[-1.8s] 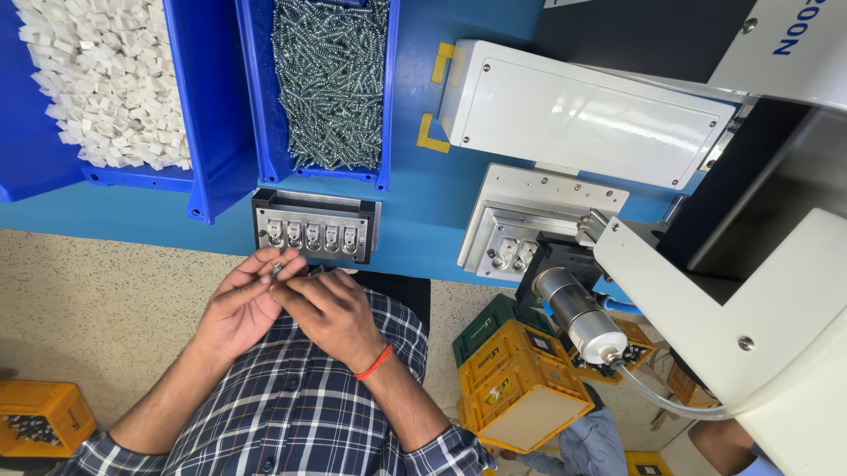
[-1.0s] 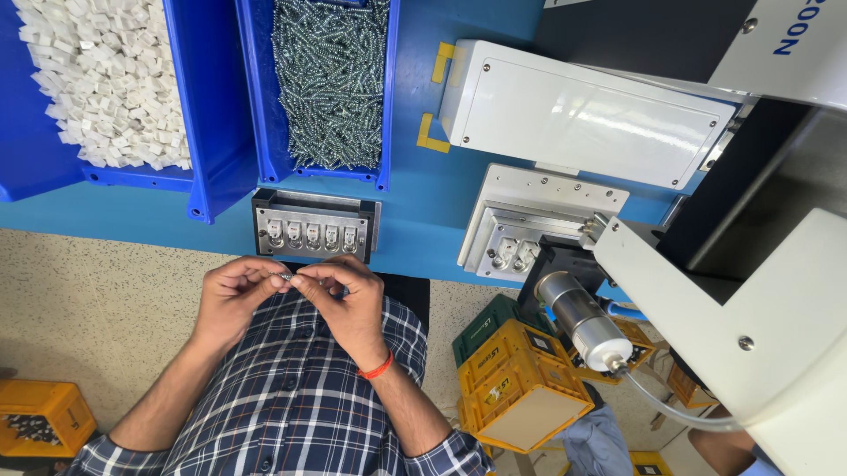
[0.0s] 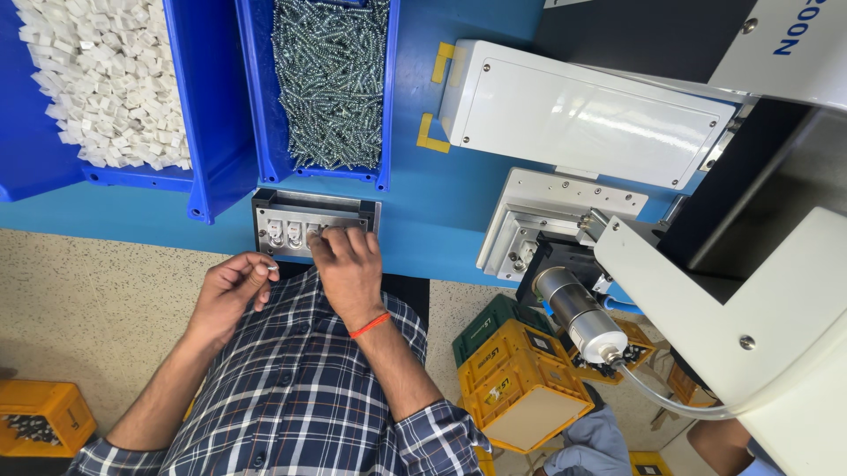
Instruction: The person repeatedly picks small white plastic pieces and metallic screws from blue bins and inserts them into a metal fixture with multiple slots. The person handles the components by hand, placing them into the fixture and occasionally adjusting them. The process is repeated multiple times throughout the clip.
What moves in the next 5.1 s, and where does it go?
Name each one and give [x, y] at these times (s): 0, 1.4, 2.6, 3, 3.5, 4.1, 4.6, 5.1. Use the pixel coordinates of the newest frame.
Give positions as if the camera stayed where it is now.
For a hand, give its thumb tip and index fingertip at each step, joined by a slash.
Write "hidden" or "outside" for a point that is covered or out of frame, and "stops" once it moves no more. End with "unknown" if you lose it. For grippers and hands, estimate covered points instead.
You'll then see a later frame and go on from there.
few metal screws: [271, 267] [269, 260] [252, 266] hidden hidden hidden hidden hidden
handful of small white plastic pieces: hidden hidden hidden hidden hidden [139, 82] [102, 116] [202, 287]
left hand: [265, 268]/[276, 268] [262, 263]/[278, 253] [239, 265]/[235, 249] [203, 263]/[186, 258] [272, 243]/[296, 207] [190, 116]/[166, 73] [80, 78]/[99, 96] [201, 298]/[219, 306]
right hand: [318, 248]/[314, 238] [288, 268]/[285, 255] [261, 282]/[265, 272] [277, 246]/[274, 236] [276, 252]/[280, 248] [294, 288]/[303, 278] [307, 297]/[315, 286] [241, 335]/[244, 288]

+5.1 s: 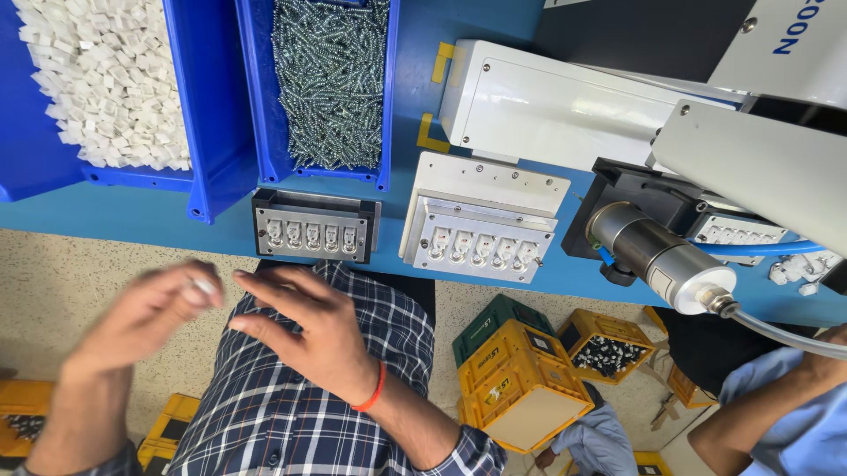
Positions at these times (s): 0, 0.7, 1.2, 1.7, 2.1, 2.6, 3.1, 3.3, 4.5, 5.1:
handful of small white plastic pieces: [203, 286] [245, 279] [247, 282] [263, 281] [269, 278] [278, 294] [256, 283] [251, 280] [252, 274] [256, 273]
left hand: [201, 297]/[219, 305] [240, 266]/[266, 267] [239, 263]/[266, 266] [260, 262]/[286, 264] [265, 258]/[294, 260] [288, 268]/[311, 267] [258, 259]/[283, 257] [256, 263]/[280, 258] [250, 261]/[263, 259] [254, 267]/[270, 262]
right hand: [241, 333]/[244, 286] [357, 252]/[357, 241] [349, 244]/[350, 234] [349, 244]/[350, 237] [346, 243]/[347, 232] [289, 294]/[296, 290] [336, 250]/[335, 241] [334, 249]/[334, 238] [333, 242]/[331, 235] [330, 239]/[330, 234]

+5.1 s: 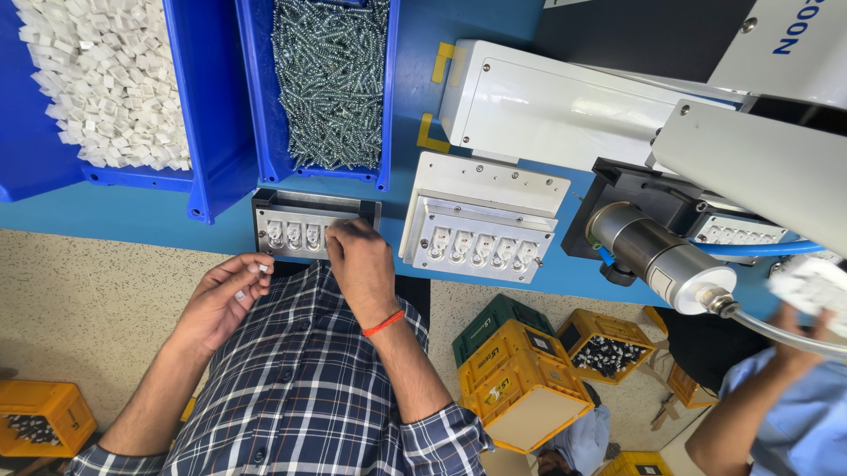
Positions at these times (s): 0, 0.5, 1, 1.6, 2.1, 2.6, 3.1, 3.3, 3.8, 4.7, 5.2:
handful of small white plastic pieces: [255, 272] [260, 271] [255, 272] [251, 271] [263, 269] [240, 264] [237, 261] [235, 259] [228, 262] hidden hidden
left hand: [254, 267]/[269, 261] [261, 271]/[272, 265] [252, 261]/[271, 256] [242, 269]/[258, 265] [258, 268]/[272, 249] [230, 261]/[238, 253] [228, 262]/[239, 251] [227, 261]/[236, 252] [234, 265]/[240, 256] [172, 228]/[165, 224] [269, 247]/[265, 226]
right hand: [329, 238]/[329, 234] [285, 277]/[284, 257] [313, 244]/[310, 234] [311, 233]/[309, 226] [270, 272]/[269, 259] [293, 236]/[291, 227] [291, 229]/[287, 230] [293, 231]/[290, 230] [249, 270]/[233, 257] [273, 230]/[270, 227] [289, 247]/[289, 231]

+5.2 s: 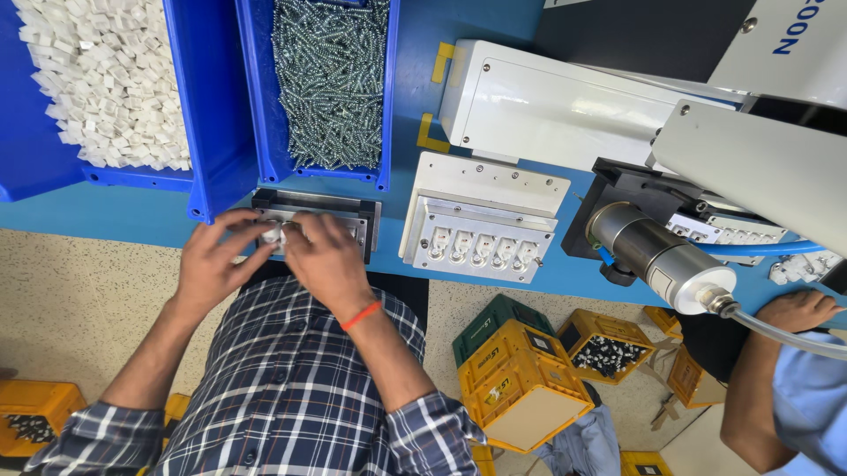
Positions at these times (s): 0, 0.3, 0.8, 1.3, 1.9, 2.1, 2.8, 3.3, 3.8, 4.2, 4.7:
metal five-slot fixture plate: [312, 234] [312, 234] [312, 234] [312, 234] [312, 234] [316, 233] [620, 291] [739, 238] [750, 235] stops
metal five-slot fixture plate: [483, 247] [483, 247] [483, 247] [483, 247] [483, 247] [483, 247] [483, 247] [493, 310] [322, 243] [322, 237] [321, 236]
metal five-slot fixture plate: [721, 233] [721, 233] [721, 233] [721, 233] [721, 233] [721, 233] [721, 233] [654, 267] [591, 299] [483, 255] [493, 249]
white plastic switch modules: [274, 234] [243, 247] [251, 243] hidden hidden hidden hidden hidden hidden hidden hidden
left hand: [269, 247]/[265, 225] [284, 257]/[279, 232] [241, 245]/[256, 235] [208, 239]/[228, 230] [45, 229]/[68, 217] [38, 229]/[60, 216] [485, 274]/[507, 228] [469, 319]/[486, 285] [320, 270]/[328, 217] [322, 263]/[332, 209] [311, 249]/[325, 207]
right hand: [289, 246]/[289, 230] [328, 260]/[336, 237] [347, 245]/[344, 230] [174, 261]/[159, 246] [286, 258]/[273, 229] [306, 231]/[290, 194] [617, 295]/[635, 280] [654, 263]/[673, 233] [574, 306]/[621, 273] [473, 284]/[484, 223] [490, 303]/[532, 226]

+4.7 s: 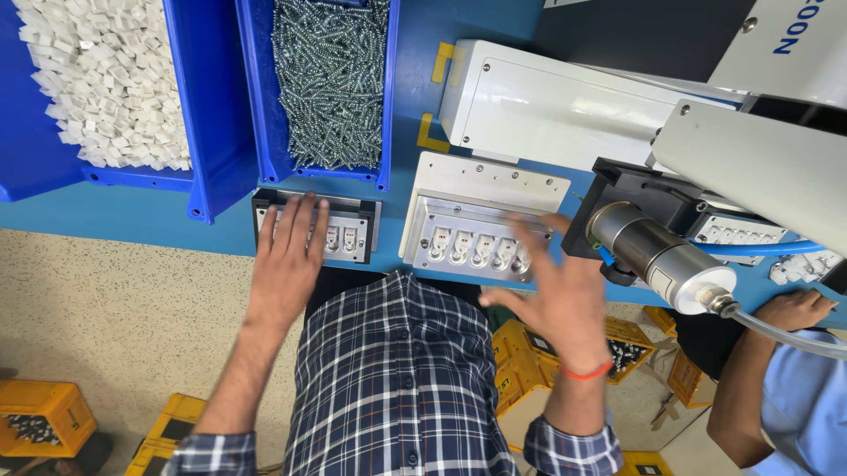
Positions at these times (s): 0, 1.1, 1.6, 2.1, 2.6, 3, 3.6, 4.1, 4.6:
few metal screws: hidden hidden [315, 96] [303, 164] [267, 283] [249, 294] [277, 283] [237, 275] [248, 281]
left hand: [306, 249]/[319, 207] [363, 101]/[357, 56] [322, 98]/[315, 91] [284, 157]/[296, 149] [261, 282]/[271, 282] [251, 304]/[256, 290] [266, 265]/[275, 256] [224, 263]/[230, 253] [236, 273]/[241, 264]
right hand: [483, 302]/[524, 225] [590, 264]/[612, 254] [587, 283]/[605, 275] [523, 326]/[526, 320] [262, 323]/[274, 299] [257, 317]/[265, 296] [285, 305]/[300, 293] [346, 255]/[353, 251] [317, 272]/[323, 256]

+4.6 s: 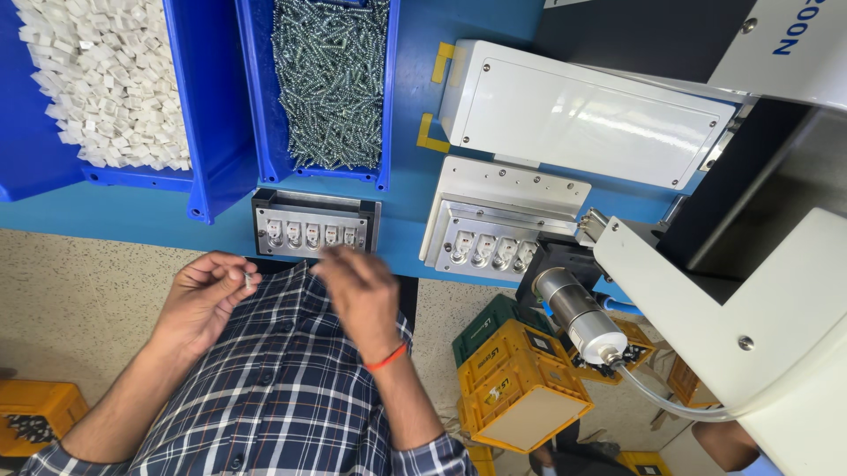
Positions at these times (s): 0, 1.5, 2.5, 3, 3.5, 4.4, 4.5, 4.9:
few metal screws: [247, 279] [281, 273] [248, 275] [246, 287] [252, 275] [254, 272] [252, 273] hidden
left hand: [236, 271]/[241, 263] [273, 267]/[282, 278] [249, 278]/[256, 231] [244, 270]/[248, 222] [257, 272]/[268, 270] [255, 272]/[267, 271] [255, 271]/[268, 269] [196, 247]/[207, 243]
right hand: [316, 271]/[322, 254] [290, 288]/[294, 272] [289, 266]/[288, 250] [255, 299]/[257, 285] [266, 294]/[268, 282] [269, 278]/[262, 268] [260, 283]/[262, 276] [276, 250]/[273, 240]

